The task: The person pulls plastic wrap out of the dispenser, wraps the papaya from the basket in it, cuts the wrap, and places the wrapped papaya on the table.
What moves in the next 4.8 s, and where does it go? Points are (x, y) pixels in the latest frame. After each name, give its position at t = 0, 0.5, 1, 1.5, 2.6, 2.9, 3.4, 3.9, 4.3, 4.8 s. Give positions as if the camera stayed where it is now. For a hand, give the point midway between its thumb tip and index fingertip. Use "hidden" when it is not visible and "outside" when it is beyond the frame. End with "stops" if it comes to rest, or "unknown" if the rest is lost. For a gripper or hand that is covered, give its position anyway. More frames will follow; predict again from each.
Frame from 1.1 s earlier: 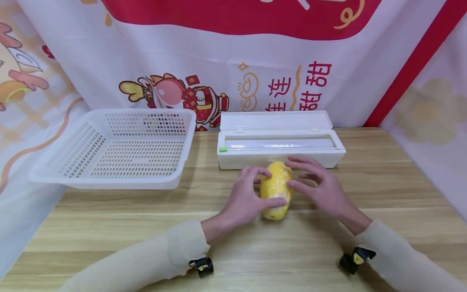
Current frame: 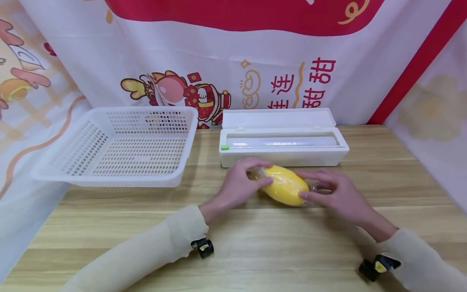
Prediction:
left hand: (269, 172) (266, 180) (269, 201) (275, 204) (280, 199) (280, 205) (280, 201) (278, 192) (277, 193) (283, 184)
right hand: (293, 182) (288, 195) (283, 199) (280, 195) (282, 211) (282, 211) (281, 208) (279, 199) (279, 197) (293, 174)

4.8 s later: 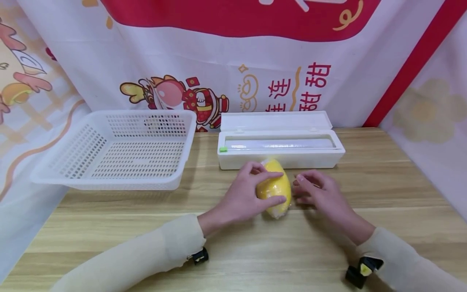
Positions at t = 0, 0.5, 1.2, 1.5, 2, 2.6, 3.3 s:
left hand: (280, 187) (271, 175) (267, 177) (267, 184) stops
right hand: (290, 176) (282, 173) (276, 178) stops

